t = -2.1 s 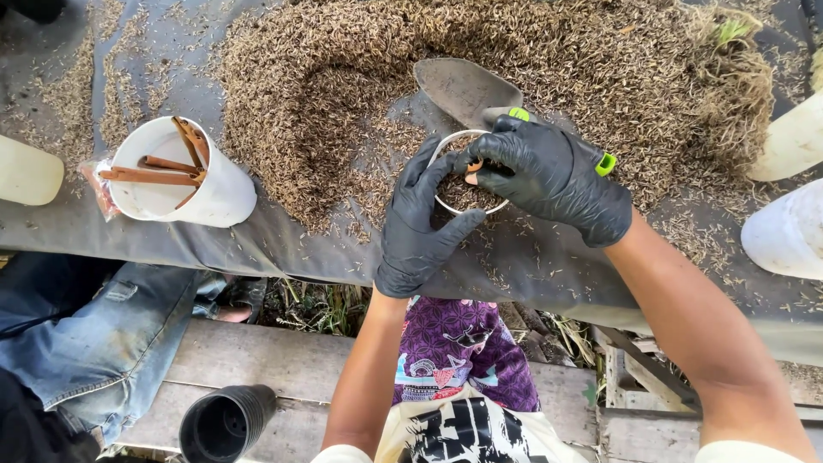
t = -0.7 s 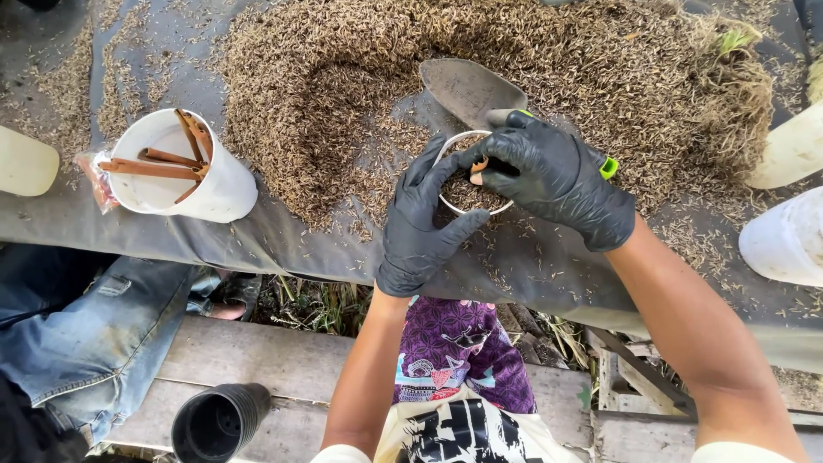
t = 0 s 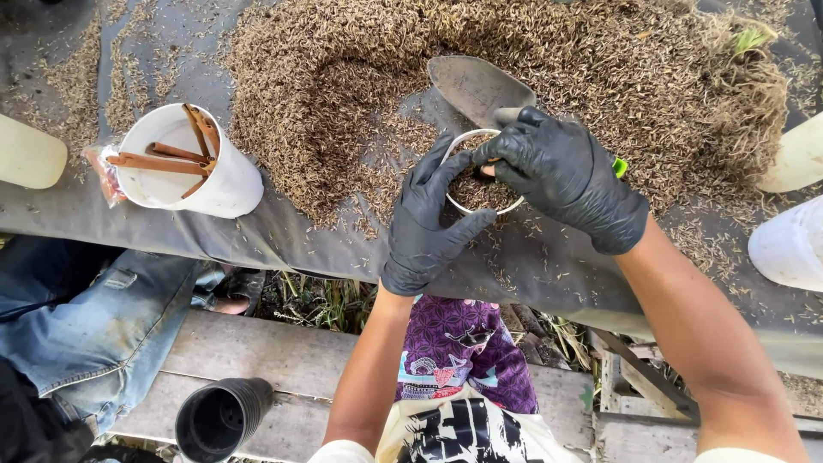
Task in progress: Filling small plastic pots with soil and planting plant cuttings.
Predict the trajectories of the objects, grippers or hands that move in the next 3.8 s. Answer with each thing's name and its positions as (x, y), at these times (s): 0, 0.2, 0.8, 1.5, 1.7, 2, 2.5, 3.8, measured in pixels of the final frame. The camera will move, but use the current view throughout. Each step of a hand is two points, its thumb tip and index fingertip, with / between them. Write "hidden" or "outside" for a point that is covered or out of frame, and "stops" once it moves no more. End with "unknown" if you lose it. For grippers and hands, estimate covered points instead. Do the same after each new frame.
left hand: (500, 216)/(472, 150) (501, 215)/(472, 148) (500, 214)/(470, 150) (501, 215)/(471, 149) (503, 214)/(474, 145) (502, 214)/(474, 147) (485, 215)/(476, 178) (495, 218)/(481, 149)
right hand: (491, 163)/(497, 158) (477, 176)/(477, 160) (480, 181)/(485, 158) (483, 171)/(483, 161) (480, 165)/(486, 151) (477, 164)/(475, 146) (489, 215)/(488, 195) (500, 219)/(482, 187)

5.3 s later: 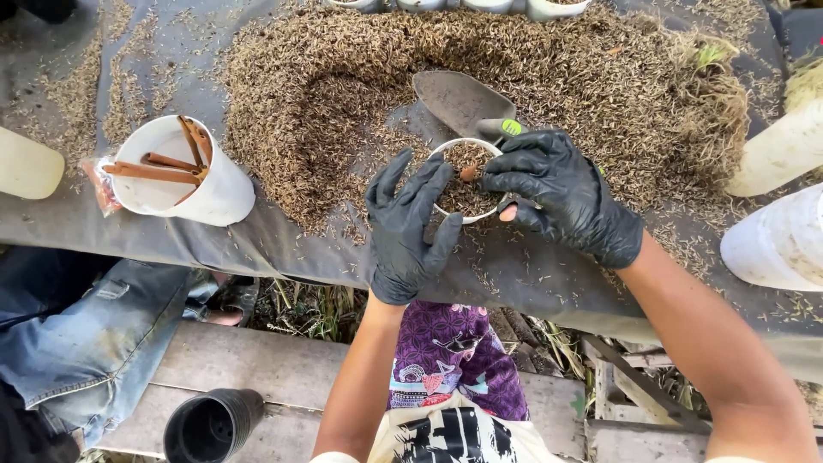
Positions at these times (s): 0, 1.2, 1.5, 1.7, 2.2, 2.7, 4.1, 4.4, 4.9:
left hand: (462, 213)/(451, 165) (470, 214)/(455, 159) (458, 209)/(455, 175) (451, 211)/(455, 182) (452, 225)/(453, 196) (461, 227)/(463, 190) (464, 237)/(473, 186) (466, 239)/(474, 187) (450, 236)/(460, 174)
right hand: (494, 218)/(476, 182) (486, 212)/(462, 169) (488, 209)/(463, 168) (487, 209)/(465, 171) (486, 223)/(468, 191) (480, 218)/(470, 190) (482, 218)/(467, 186) (473, 214)/(461, 184) (507, 211)/(484, 171)

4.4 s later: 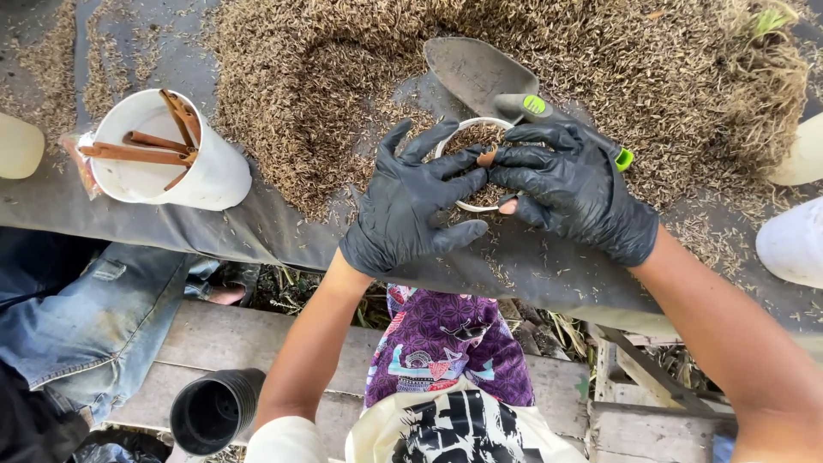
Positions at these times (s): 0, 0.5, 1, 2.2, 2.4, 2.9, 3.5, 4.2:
left hand: (482, 230)/(492, 172) (466, 229)/(478, 159) (475, 208)/(478, 137) (482, 202)/(491, 143) (483, 201)/(494, 143) (465, 211)/(468, 165) (461, 199)/(468, 190) (454, 193)/(469, 186)
right hand: (492, 205)/(479, 170) (532, 203)/(506, 157) (501, 211)/(480, 137) (486, 207)/(477, 144) (490, 208)/(475, 144) (510, 219)/(502, 161) (489, 218)/(478, 192) (474, 207)/(462, 179)

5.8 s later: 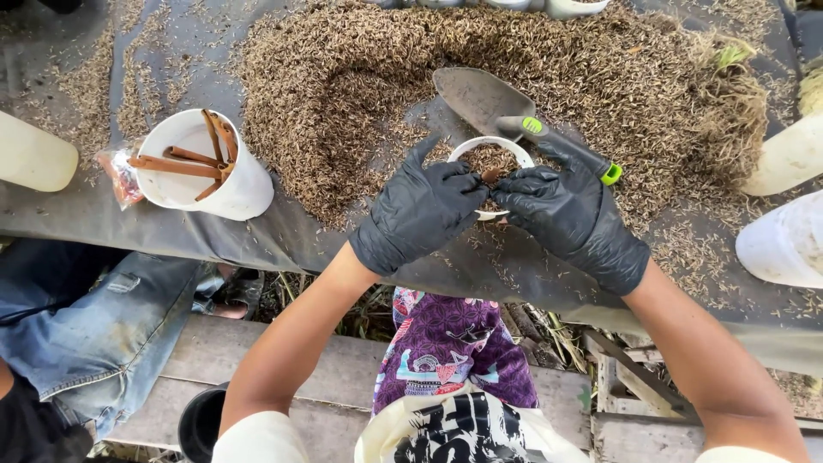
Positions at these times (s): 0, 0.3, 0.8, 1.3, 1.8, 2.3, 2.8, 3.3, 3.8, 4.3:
left hand: (482, 214)/(483, 204) (486, 216)/(487, 191) (477, 205)/(462, 210) (483, 224)/(471, 187) (485, 225)/(483, 170) (487, 215)/(491, 154) (493, 225)/(498, 163) (474, 224)/(480, 169) (473, 216)/(478, 186) (483, 212)/(472, 208)
right hand: (483, 215)/(476, 179) (491, 223)/(485, 187) (487, 221)/(484, 197) (505, 226)/(502, 186) (488, 222)/(483, 168) (510, 215)/(495, 161) (493, 219)/(480, 163) (509, 220)/(497, 166) (503, 211)/(499, 177) (498, 222)/(508, 188)

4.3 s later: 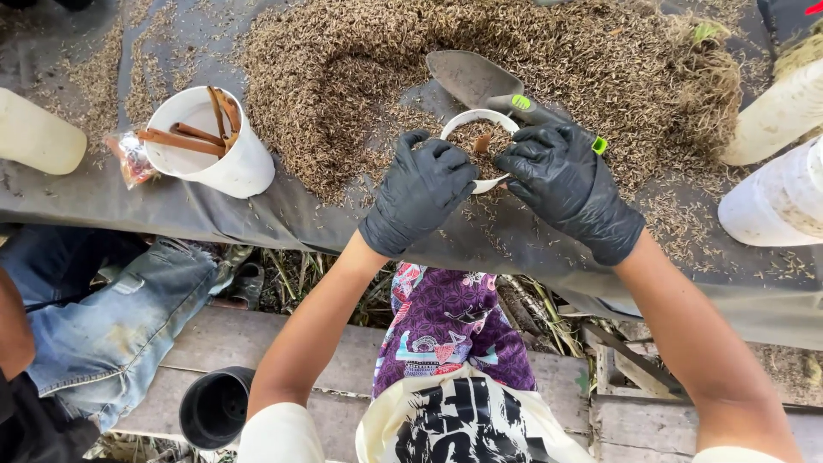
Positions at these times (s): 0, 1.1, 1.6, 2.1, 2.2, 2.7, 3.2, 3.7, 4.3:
small white plastic pot: (480, 150) (479, 151) (481, 151) (481, 148) (482, 148) (480, 147) (472, 149) (442, 152) (443, 152)
left hand: (475, 183)/(465, 179) (476, 184)/(470, 182) (481, 180)/(477, 177) (482, 180)/(479, 178) (481, 178)/(479, 175) (483, 172)/(470, 178) (463, 171)/(460, 175) (427, 178)/(436, 174) (438, 199)/(437, 161)
right hand: (488, 186)/(497, 156) (473, 188)/(480, 173) (508, 156)/(508, 145) (495, 109)/(504, 102) (496, 112)/(503, 106) (493, 105)/(499, 111) (497, 103)/(503, 98) (507, 120)/(512, 85) (507, 121)/(508, 89)

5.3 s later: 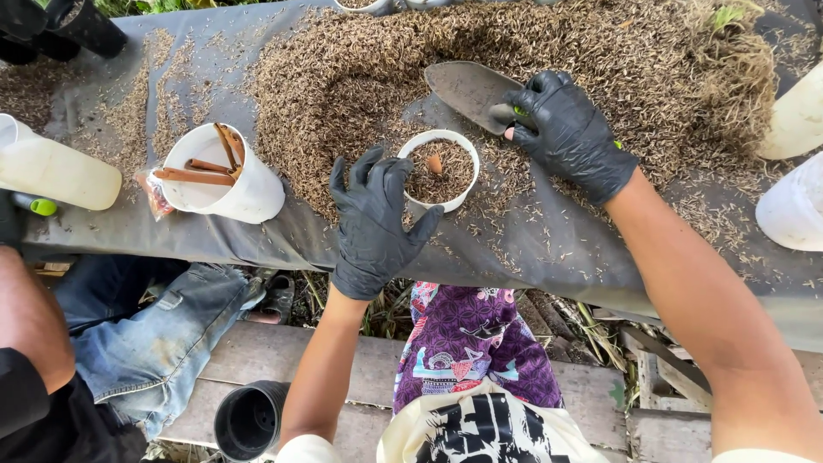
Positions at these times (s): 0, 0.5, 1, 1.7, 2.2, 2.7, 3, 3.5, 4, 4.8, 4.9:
metal trowel with gray and green handle: (505, 111) (505, 110) (506, 109) (532, 94) (555, 146) (556, 113) (622, 140) (601, 114) (599, 135) (547, 136) (544, 136)
left hand: (443, 205)/(412, 172) (437, 204)/(411, 194) (435, 210)/(408, 184) (443, 217)/(396, 160) (430, 217)/(392, 159) (432, 216)/(398, 159) (431, 215)/(399, 159) (433, 217)/(398, 156) (431, 215)/(397, 162) (433, 216)/(388, 165) (433, 216)/(388, 166)
right hand: (505, 131)/(505, 103) (500, 131)/(504, 104) (502, 137)/(510, 104) (553, 123)/(553, 95) (581, 171)/(572, 143) (571, 144)/(561, 140) (605, 137)/(613, 146) (626, 137)/(635, 100) (649, 134)/(634, 101) (592, 143)/(571, 108) (586, 143)/(565, 106)

